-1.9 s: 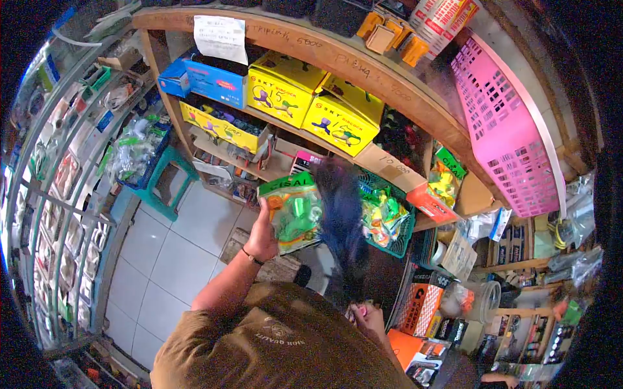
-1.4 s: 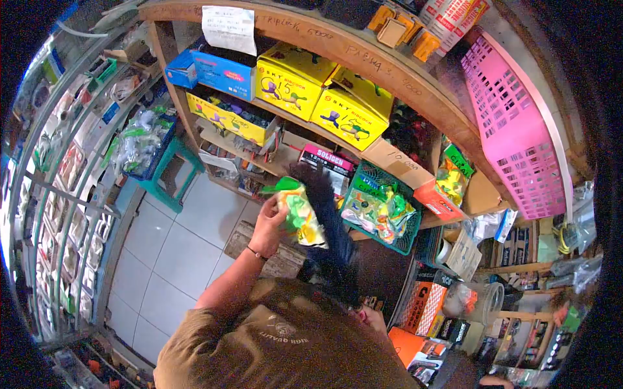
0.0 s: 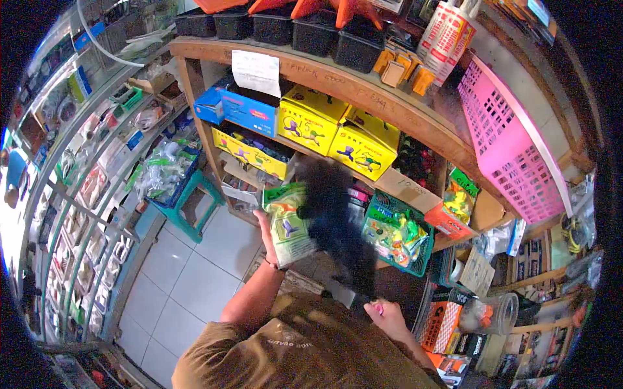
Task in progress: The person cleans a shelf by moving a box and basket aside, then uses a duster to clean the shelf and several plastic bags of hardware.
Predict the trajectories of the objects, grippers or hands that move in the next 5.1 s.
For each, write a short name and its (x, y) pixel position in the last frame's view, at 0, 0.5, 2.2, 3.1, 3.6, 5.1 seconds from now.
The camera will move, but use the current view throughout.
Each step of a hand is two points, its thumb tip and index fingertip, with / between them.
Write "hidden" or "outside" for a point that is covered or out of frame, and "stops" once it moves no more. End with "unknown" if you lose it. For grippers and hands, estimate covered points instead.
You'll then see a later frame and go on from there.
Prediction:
dark feather duster with pink handle: (341, 229) (331, 193) hidden hidden hidden (321, 126)
CISAL bag of green taps: (289, 224) (262, 227) (474, 165) (467, 193) hidden (458, 177)
CISAL bag of green taps: (409, 236) (409, 236) (409, 236) (409, 236) (411, 232) (235, 231)
left hand: (255, 209)/(290, 198) (220, 216)/(255, 201) (459, 167)/(467, 160) (473, 197)/(473, 190) (390, 250)/(387, 249) (211, 222)/(230, 216)
right hand: (365, 309)/(372, 313) (354, 276)/(355, 293) (452, 228)/(463, 222) (438, 262)/(443, 256) (410, 242)/(421, 243) (317, 134)/(309, 138)

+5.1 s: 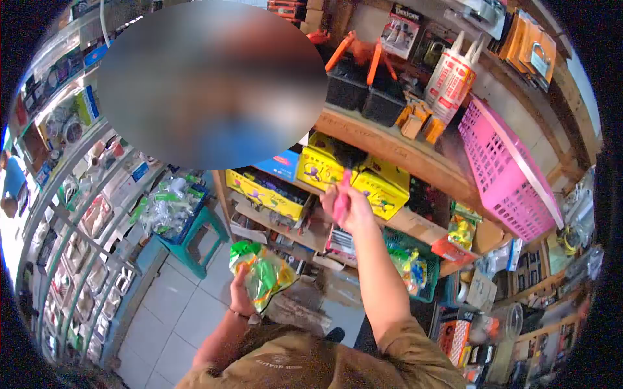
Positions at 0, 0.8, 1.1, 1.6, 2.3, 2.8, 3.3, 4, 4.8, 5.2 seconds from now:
dark feather duster with pink handle: (347, 175) (315, 327) (340, 311) (358, 301) (327, 313) (316, 313) (351, 306) (326, 300) (305, 303) (333, 288)
CISAL bag of green taps: (261, 272) (328, 287) (347, 280) (318, 282) (330, 274) (320, 271) (313, 275) (292, 270) (307, 263) (296, 272)
left hand: (241, 265)/(257, 259) (311, 279)/(329, 281) (313, 276)/(335, 278) (297, 263)/(325, 263) (302, 264)/(328, 264) (288, 264)/(317, 261) (311, 277)/(314, 265) (284, 260)/(311, 253) (281, 262)/(316, 258) (286, 260)/(317, 253)
right hand: (343, 182)/(337, 186) (356, 385)/(361, 383) (373, 377)/(375, 374) (369, 373)/(370, 372) (375, 366)/(379, 368) (370, 361)/(373, 362) (369, 363)/(368, 369) (364, 365)/(365, 365) (355, 360)/(355, 357) (361, 361)/(360, 357)

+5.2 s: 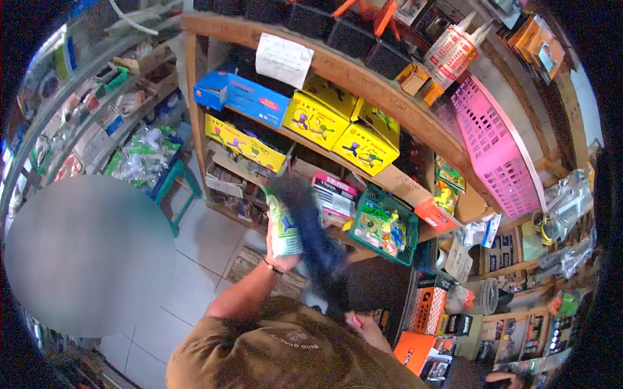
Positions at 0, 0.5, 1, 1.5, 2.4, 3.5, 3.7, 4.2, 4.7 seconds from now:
dark feather duster with pink handle: (316, 243) (348, 172) (349, 128) stops
CISAL bag of green taps: (282, 222) (254, 218) (234, 233) (355, 243) (461, 184) (455, 192) (448, 194) stops
left hand: (272, 207)/(306, 201) (227, 213)/(266, 199) (211, 228)/(243, 221) (336, 254)/(329, 229) (458, 183)/(458, 181) (445, 200)/(455, 195) (455, 207)/(458, 197) (380, 227)/(383, 223) (372, 235)/(377, 222)
right hand: (348, 321)/(344, 318) (367, 257)/(360, 281) (362, 139)/(356, 145) (360, 262)/(357, 252) (446, 228)/(456, 221) (429, 250)/(434, 246) (408, 240)/(411, 239) (394, 226)/(398, 227) (379, 235)/(387, 235)

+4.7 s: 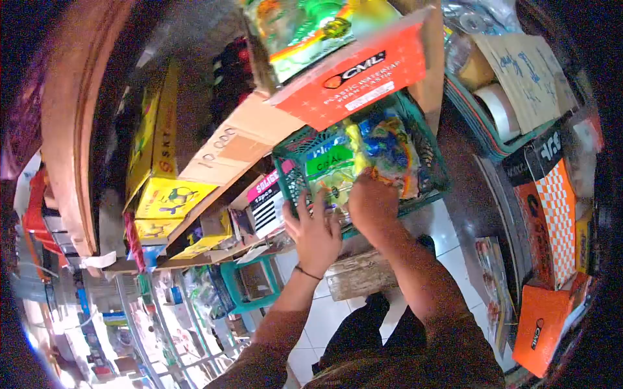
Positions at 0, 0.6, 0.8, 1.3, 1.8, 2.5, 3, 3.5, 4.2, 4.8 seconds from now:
dark feather duster with pink handle: (134, 241) (134, 241) (134, 241) (211, 315) (235, 341) (231, 327) (221, 334) (228, 339) (227, 339) (237, 371)
CISAL bag of orange taps: (333, 180) (219, 302) (227, 333) (211, 340) (190, 329) (186, 353) (193, 340) (189, 336) (197, 346) (226, 356)
left hand: (334, 215)/(319, 192) (204, 318)/(216, 296) (204, 354)/(216, 336) (193, 352)/(198, 346) (174, 348)/(175, 339) (164, 363)/(163, 352) (169, 351)/(172, 337) (166, 350)/(168, 333) (174, 357)/(171, 348) (208, 385)/(203, 364)
right hand: (356, 190)/(369, 174) (203, 349)/(190, 333) (131, 273)/(154, 268) (272, 386)/(283, 385) outside (295, 387)/(308, 383) outside outside outside outside

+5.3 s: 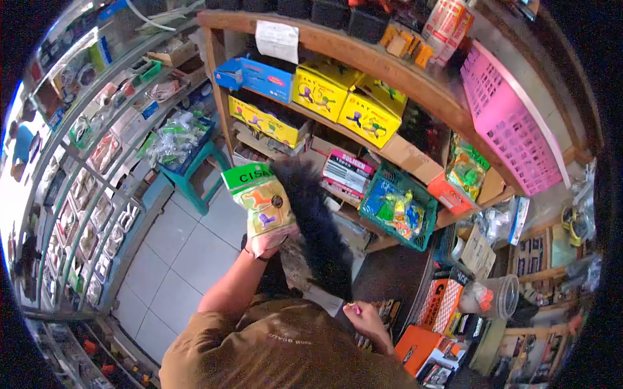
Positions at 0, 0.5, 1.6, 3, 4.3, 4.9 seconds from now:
dark feather duster with pink handle: (319, 233) (327, 233) (297, 233) (409, 142) stops
CISAL bag of orange taps: (261, 202) (278, 213) (305, 187) (452, 155) hidden (465, 171)
left hand: (253, 208)/(266, 205) (298, 195)/(322, 187) (298, 192)/(321, 190) (448, 173)/(458, 155) (399, 224)/(403, 217) (390, 225)/(389, 211)
right hand: (345, 308)/(349, 311) (353, 312)/(357, 315) (346, 300)/(348, 303) (463, 198)/(477, 197) (410, 228)/(417, 222) (416, 233)/(422, 230)

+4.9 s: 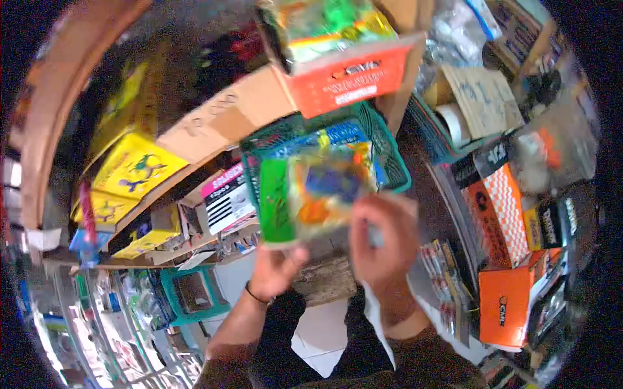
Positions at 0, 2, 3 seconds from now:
dark feather duster with pink handle: (87, 209) (268, 358) (256, 363)
CISAL bag of blue taps: (316, 190) outside outside
left hand: (302, 253)/(289, 217) (156, 388)/(171, 367) outside/(166, 358)
right hand: (356, 221)/(357, 211) outside outside

